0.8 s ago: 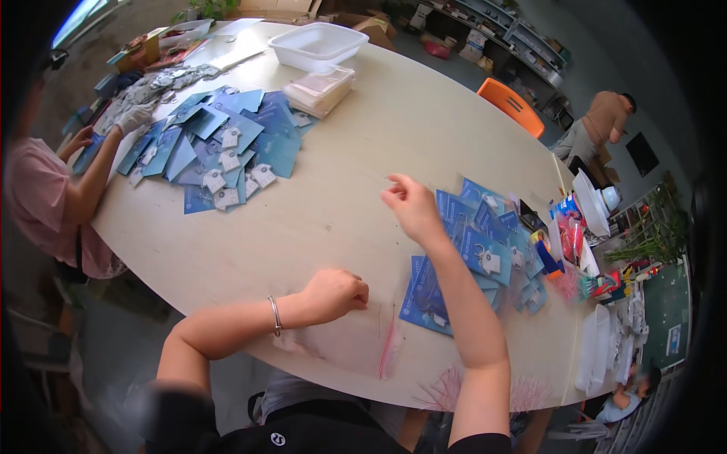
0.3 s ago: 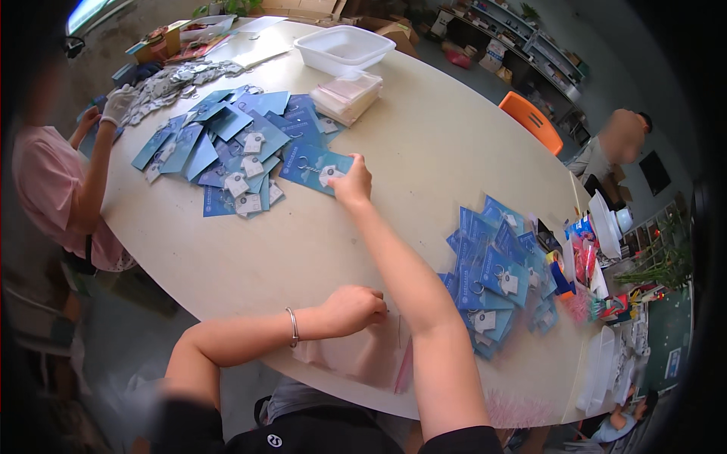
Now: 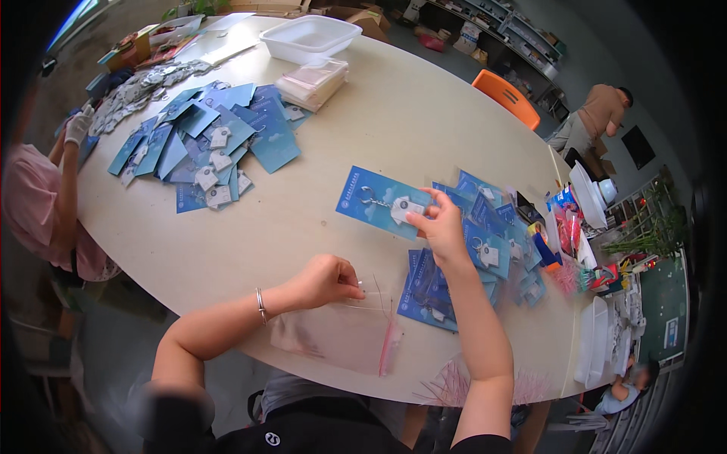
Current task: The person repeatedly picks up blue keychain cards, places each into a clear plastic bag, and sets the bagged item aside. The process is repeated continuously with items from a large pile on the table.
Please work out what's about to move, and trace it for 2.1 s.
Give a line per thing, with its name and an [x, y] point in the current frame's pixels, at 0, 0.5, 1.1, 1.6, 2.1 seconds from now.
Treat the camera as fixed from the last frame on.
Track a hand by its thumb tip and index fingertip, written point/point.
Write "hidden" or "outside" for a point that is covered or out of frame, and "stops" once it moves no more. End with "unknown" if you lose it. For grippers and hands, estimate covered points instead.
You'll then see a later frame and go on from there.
blue card with T-shirt keychain: [384, 203] [411, 290] [402, 277] [402, 280] [361, 282]
small clear plastic bag: [335, 314] [321, 312] [319, 312] [320, 304] [322, 298]
left hand: [360, 297]/[352, 290] [355, 288]/[347, 284] [354, 286]/[347, 281] [354, 281]/[339, 281] [354, 266]/[351, 257]
right hand: [406, 216]/[415, 192] [437, 292]/[440, 265] [429, 274]/[424, 244] [431, 276]/[425, 246] [384, 275]/[373, 244]

